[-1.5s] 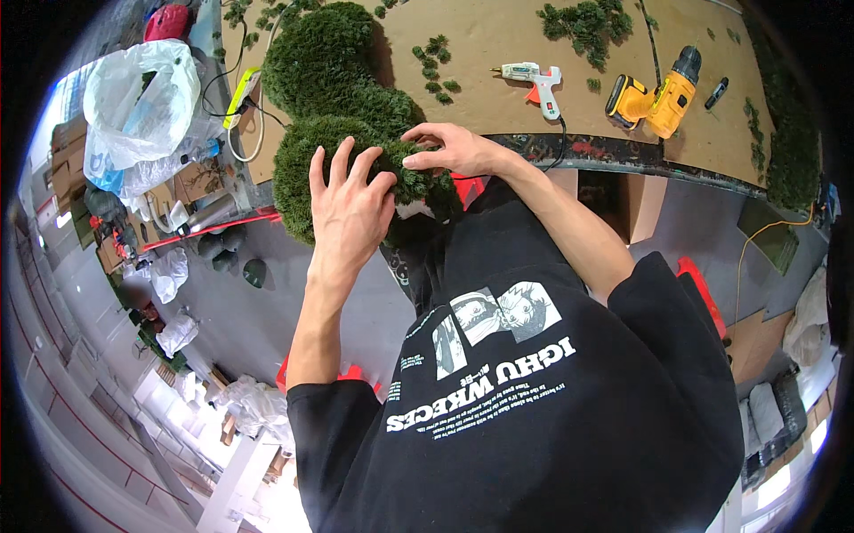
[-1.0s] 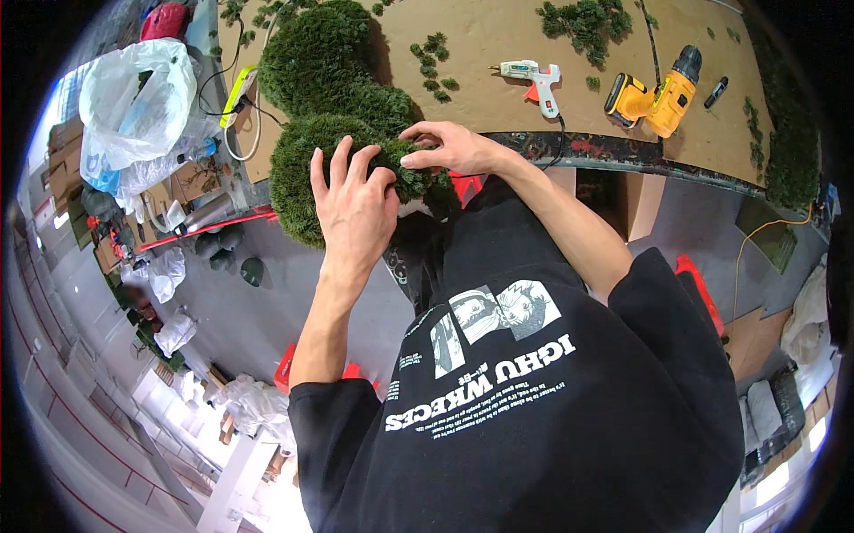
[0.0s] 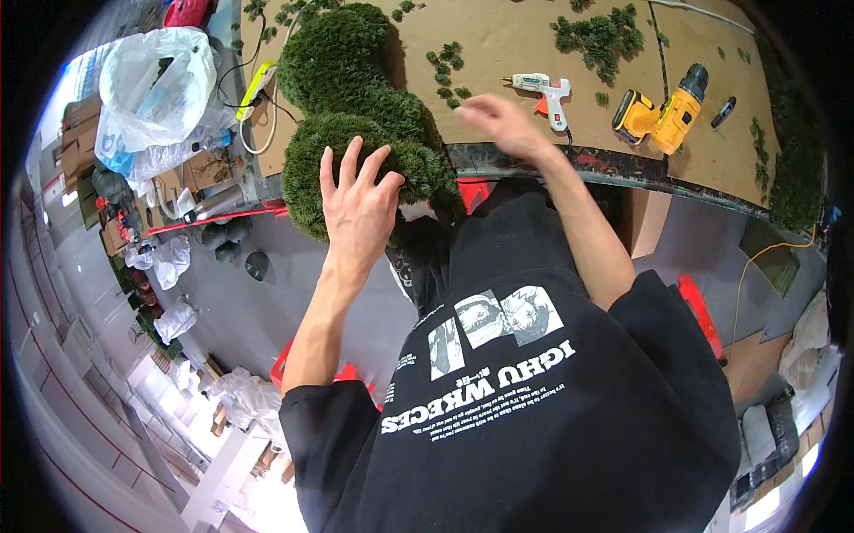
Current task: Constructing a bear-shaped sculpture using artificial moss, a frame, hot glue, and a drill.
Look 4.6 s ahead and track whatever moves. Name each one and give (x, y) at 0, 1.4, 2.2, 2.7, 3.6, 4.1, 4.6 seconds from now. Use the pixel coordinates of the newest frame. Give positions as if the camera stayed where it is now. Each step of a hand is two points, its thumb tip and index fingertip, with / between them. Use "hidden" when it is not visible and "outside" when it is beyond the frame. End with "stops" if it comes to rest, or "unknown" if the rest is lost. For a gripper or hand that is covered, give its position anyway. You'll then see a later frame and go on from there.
green moss bear sculpture: (354, 109) (369, 117) (346, 116) (340, 114) (336, 119) stops
white hot glue gun: (548, 92) (537, 97) (473, 165) (454, 172) stops
left hand: (393, 188)/(396, 182) (393, 201)/(405, 179) (431, 220)/(430, 183) (439, 215)/(435, 183) (445, 210)/(440, 178) stops
right hand: (466, 115)/(470, 105) (535, 119)/(509, 117) (486, 198)/(480, 186) (476, 198)/(474, 181) stops

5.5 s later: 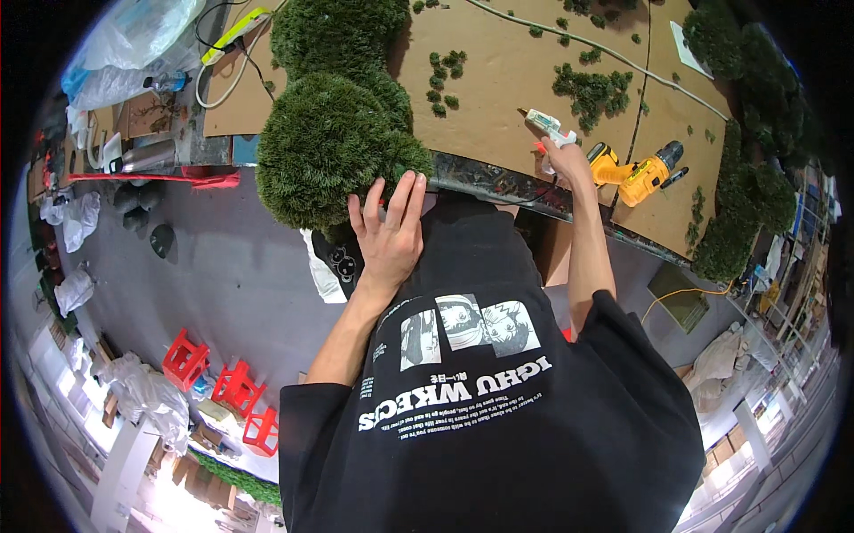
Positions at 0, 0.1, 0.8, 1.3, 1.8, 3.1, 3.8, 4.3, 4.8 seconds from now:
green moss bear sculpture: (342, 83) (331, 91) (336, 89) (337, 87) (333, 87) (329, 92) (329, 91) (347, 98) (349, 98)
small moss tuft: (451, 103) (451, 103) (470, 114) (410, 165) (414, 169) (410, 167) (402, 166) (400, 169) hidden
left hand: (405, 216)/(419, 181) (404, 218)/(416, 182) (404, 216)/(419, 180) (412, 216)/(419, 186) (414, 219)/(423, 186) (417, 217)/(427, 184) (403, 221)/(410, 191) (402, 179)/(378, 143) (388, 167)/(366, 136)
right hand: (539, 138)/(547, 150) (527, 128)/(540, 132) (472, 110)/(467, 111) (411, 166)/(409, 166) (414, 159)/(419, 162) (412, 157)/(430, 159) (404, 162)/(424, 154) (407, 164)/(410, 160) (404, 163)/(410, 157)

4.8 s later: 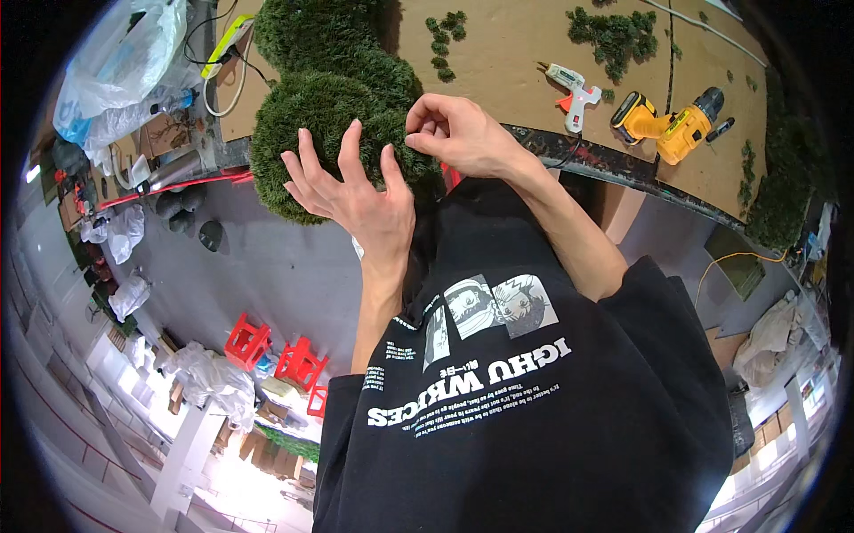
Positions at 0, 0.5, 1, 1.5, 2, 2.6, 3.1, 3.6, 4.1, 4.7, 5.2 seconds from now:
right hand: (408, 140)/(416, 132) (401, 144)/(418, 132) (402, 148)/(420, 131) (401, 146)/(421, 132) (401, 144)/(420, 134) (403, 140)/(422, 132) (396, 151)/(423, 134) (402, 147)/(424, 133) (404, 143)/(427, 129) (402, 142)/(423, 125) (478, 111)/(473, 120)

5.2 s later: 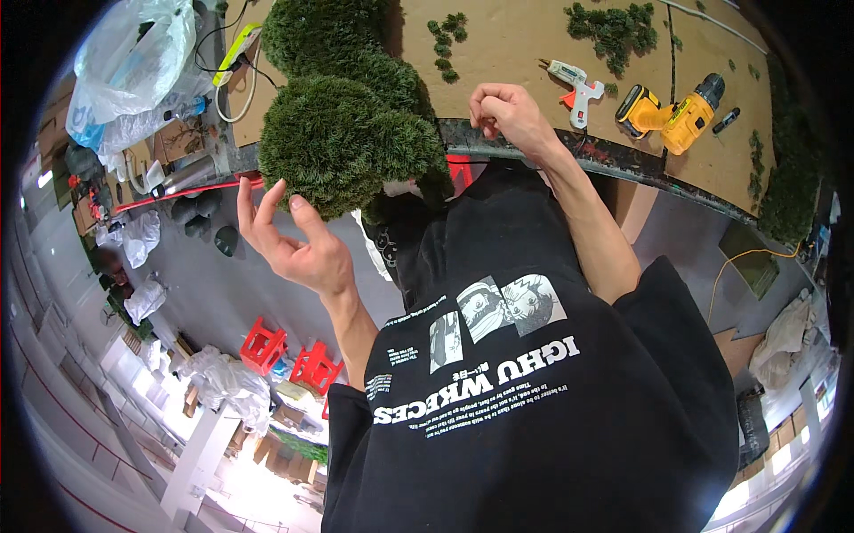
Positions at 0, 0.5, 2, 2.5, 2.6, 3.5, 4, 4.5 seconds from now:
green moss bear sculpture: (342, 88) (343, 83) (288, 116) (286, 121) (286, 120) (277, 123) stops
left hand: (297, 197)/(281, 180) (299, 192)/(261, 188) (292, 210)/(273, 193) (276, 212)/(265, 198) (273, 213)/(266, 198) (269, 221)/(262, 199) (283, 207)/(260, 201) (287, 206)/(258, 200)
right hand: (480, 109)/(476, 118) (426, 117)/(412, 137) (303, 187)/(318, 186) (294, 184)/(314, 182) (293, 185)/(316, 181) (300, 206)/(322, 167) (302, 206)/(320, 170) (268, 187)/(300, 160)

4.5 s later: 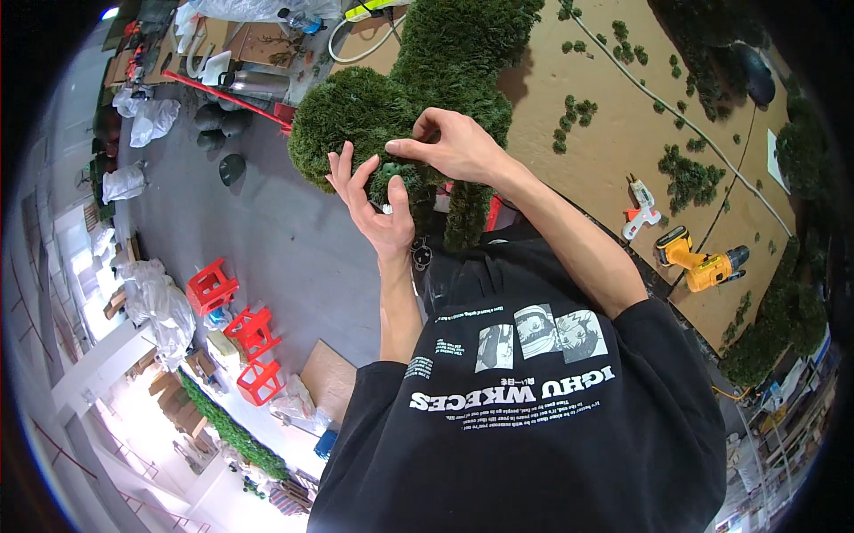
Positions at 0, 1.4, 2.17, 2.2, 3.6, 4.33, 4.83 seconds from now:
white hot glue gun: (643, 205) (643, 205) (590, 140) (571, 146) (473, 161) stops
left hand: (399, 178)/(376, 155) (385, 178)/(378, 148) (398, 178)/(387, 147) (398, 179)/(388, 148) (413, 177)/(401, 148) stops
right hand: (392, 149)/(423, 143) (627, 213)/(632, 220) (578, 185)/(552, 154) (558, 191)/(533, 163) (486, 191)/(487, 189) stops

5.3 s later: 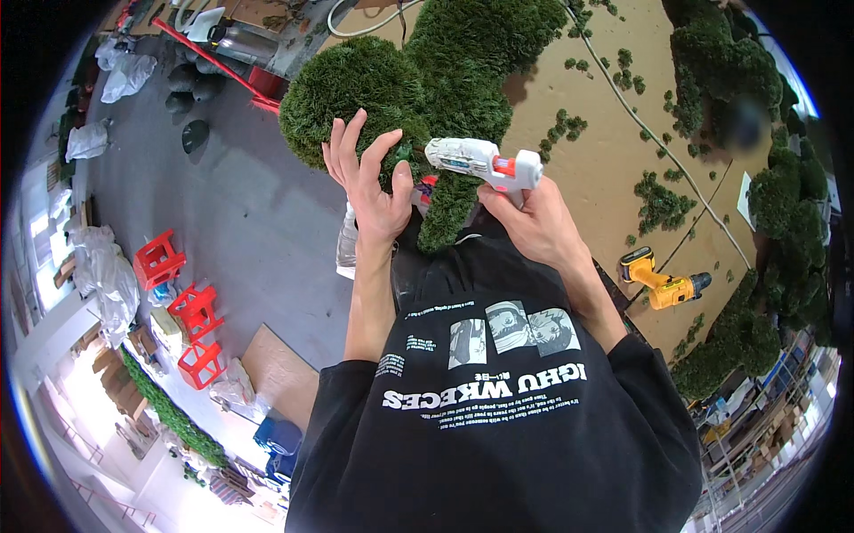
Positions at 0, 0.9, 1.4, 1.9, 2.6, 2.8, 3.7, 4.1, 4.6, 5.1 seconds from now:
green moss bear sculpture: (435, 80) (452, 92) (456, 91) (455, 92) (445, 79) (442, 73) stops
white hot glue gun: (486, 161) (602, 203) stops
small moss tuft: (546, 148) (546, 148) (550, 148) (593, 165) (442, 137) (427, 149) (418, 145) stops
right hand: (485, 192)/(484, 181) (594, 217)/(600, 225) (534, 158)/(541, 149) (586, 161)/(575, 156) (437, 138)/(429, 137) (427, 149)/(423, 151) (424, 145)/(419, 149) (422, 147)/(423, 150) (422, 148)/(424, 149) (418, 149)/(428, 145)

